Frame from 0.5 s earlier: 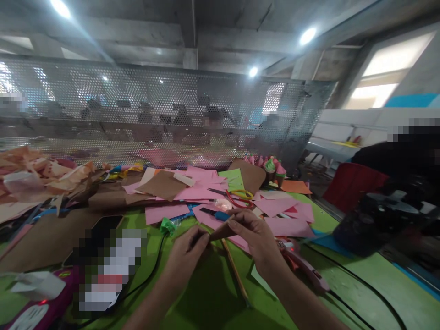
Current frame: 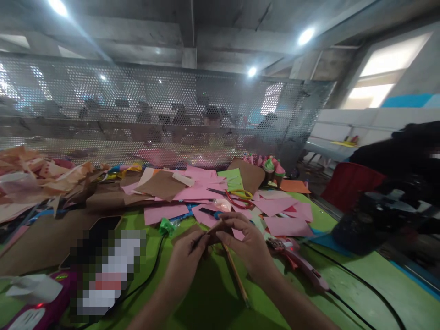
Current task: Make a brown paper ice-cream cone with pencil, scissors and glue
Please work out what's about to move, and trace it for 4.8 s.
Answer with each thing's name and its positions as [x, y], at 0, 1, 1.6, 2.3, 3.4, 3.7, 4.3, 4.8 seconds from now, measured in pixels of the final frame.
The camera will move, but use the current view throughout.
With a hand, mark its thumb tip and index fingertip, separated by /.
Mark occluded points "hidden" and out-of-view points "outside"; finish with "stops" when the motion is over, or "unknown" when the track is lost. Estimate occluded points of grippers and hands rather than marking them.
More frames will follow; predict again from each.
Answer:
folded brown paper piece: [214, 234] [215, 230] [217, 232] [216, 232] [220, 225] [219, 227] stops
left hand: [211, 235]/[211, 250] [210, 233]/[211, 244] [209, 235]/[211, 244] [210, 238]/[212, 232] [200, 225]/[200, 233] [204, 231]/[204, 232] [204, 235]/[207, 232] [205, 234]/[209, 234]
right hand: [220, 231]/[220, 230] [223, 232]/[231, 237] [224, 225]/[224, 229] [221, 224]/[222, 226] [230, 216]/[230, 218] [228, 218]/[228, 221] stops

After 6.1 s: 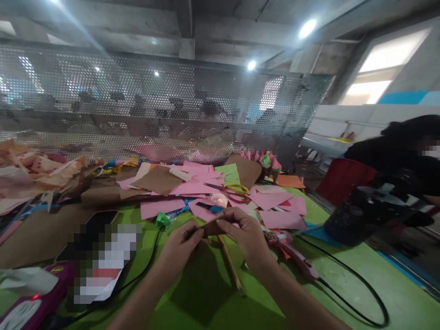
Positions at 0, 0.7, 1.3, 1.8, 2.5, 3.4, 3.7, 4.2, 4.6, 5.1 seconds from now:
left hand: [205, 229]/[204, 239] [203, 227]/[205, 236] [203, 231]/[202, 240] [194, 218]/[197, 233] [205, 226]/[202, 233] [205, 229]/[201, 240] [208, 236]/[206, 244] [204, 230]/[199, 240] [204, 230]/[200, 239] [206, 234]/[202, 243]
right hand: [219, 220]/[218, 220] [211, 226]/[215, 223] [210, 230]/[214, 224] [220, 217]/[222, 217] [222, 215]/[222, 216] [217, 217]/[216, 226] [207, 236]/[212, 229] [222, 216]/[221, 214] [212, 232]/[214, 229] [208, 233]/[209, 229]

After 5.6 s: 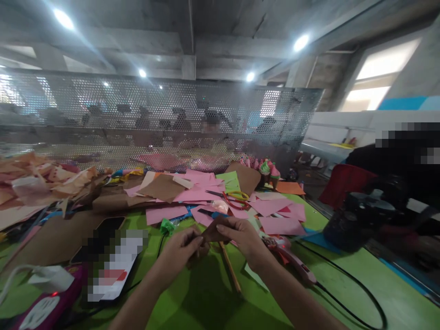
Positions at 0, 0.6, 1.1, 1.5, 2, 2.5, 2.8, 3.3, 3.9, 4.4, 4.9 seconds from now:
folded brown paper piece: [215, 232] [212, 267] [198, 282] [196, 285] [200, 288] [207, 296] [206, 295] [204, 297] [204, 298] [205, 297] [206, 293]
pink hot glue gun: [289, 258] [289, 258] [289, 258] [289, 258] [289, 258] [289, 258] [289, 258] [283, 249] [301, 244] [289, 253] [242, 252]
pale green paper piece: [254, 276] [254, 276] [254, 276] [254, 276] [254, 276] [254, 276] [254, 276] [257, 268] [263, 249] [246, 241] [246, 241]
left hand: [206, 236]/[200, 248] [192, 264]/[191, 266] [192, 276]/[194, 248] [194, 282]/[184, 253] [177, 308]/[196, 282] [202, 325]/[214, 296] outside/[215, 300] outside/[214, 300] outside/[216, 301] outside/[214, 301] [202, 329]/[214, 300]
right hand: [214, 227]/[210, 228] [215, 257]/[208, 254] [202, 265]/[198, 253] [210, 292]/[204, 277] [215, 287]/[203, 268] [228, 278]/[222, 267] [272, 261]/[270, 255] [290, 258]/[290, 255] [298, 255]/[300, 252] [288, 266]/[279, 253] [243, 265]/[248, 273]

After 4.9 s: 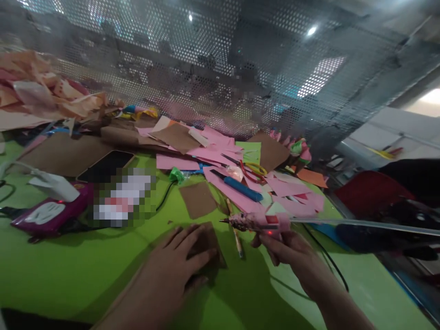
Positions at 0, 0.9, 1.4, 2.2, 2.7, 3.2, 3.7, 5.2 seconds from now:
pink hot glue gun: [262, 224] [246, 222] [246, 225] [247, 224] [247, 227] [249, 229] [245, 225] [251, 234]
right hand: [259, 235]/[258, 242] [242, 232]/[244, 238] [242, 235]/[245, 241] [241, 233]/[248, 243] [243, 238]/[249, 246] [245, 237]/[240, 236] [242, 232]/[246, 243] [245, 243]/[236, 235]

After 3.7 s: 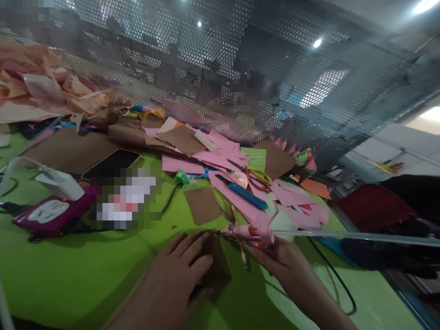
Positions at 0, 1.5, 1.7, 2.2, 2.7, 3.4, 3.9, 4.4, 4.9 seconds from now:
pink hot glue gun: [251, 235] [258, 246] [255, 243] [259, 250] [262, 256] [262, 255] [262, 259] [265, 264] [264, 262]
right hand: [249, 243]/[252, 254] [253, 255]/[243, 245] [252, 253]/[241, 247] [254, 260]/[241, 243] [259, 267]/[244, 252] [257, 264]/[243, 246] [257, 271]/[242, 248] [261, 277]/[244, 259] [262, 274]/[246, 258]

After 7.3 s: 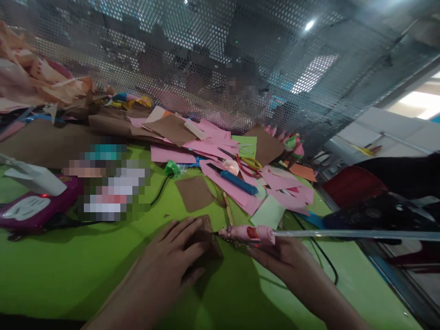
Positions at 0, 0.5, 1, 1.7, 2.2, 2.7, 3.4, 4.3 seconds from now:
folded brown paper piece: [207, 239] [206, 239] [201, 244] [199, 236] [189, 240] [189, 243] [188, 246] [189, 250]
pink hot glue gun: [251, 236] [255, 245] [354, 241] [317, 245] [320, 248] stops
left hand: [194, 263]/[210, 246] [192, 262]/[211, 245] [189, 260]/[198, 243] [184, 247]/[189, 246] [182, 239]/[180, 211] [175, 236]/[170, 218] [177, 242]/[182, 236] [168, 243]/[195, 239]
right hand: [248, 247]/[234, 229] [253, 256]/[238, 241] [343, 249]/[333, 251] [327, 247]/[325, 252] [270, 278]/[262, 262] [184, 316]/[174, 271] [175, 316]/[176, 270] [177, 298]/[184, 276]

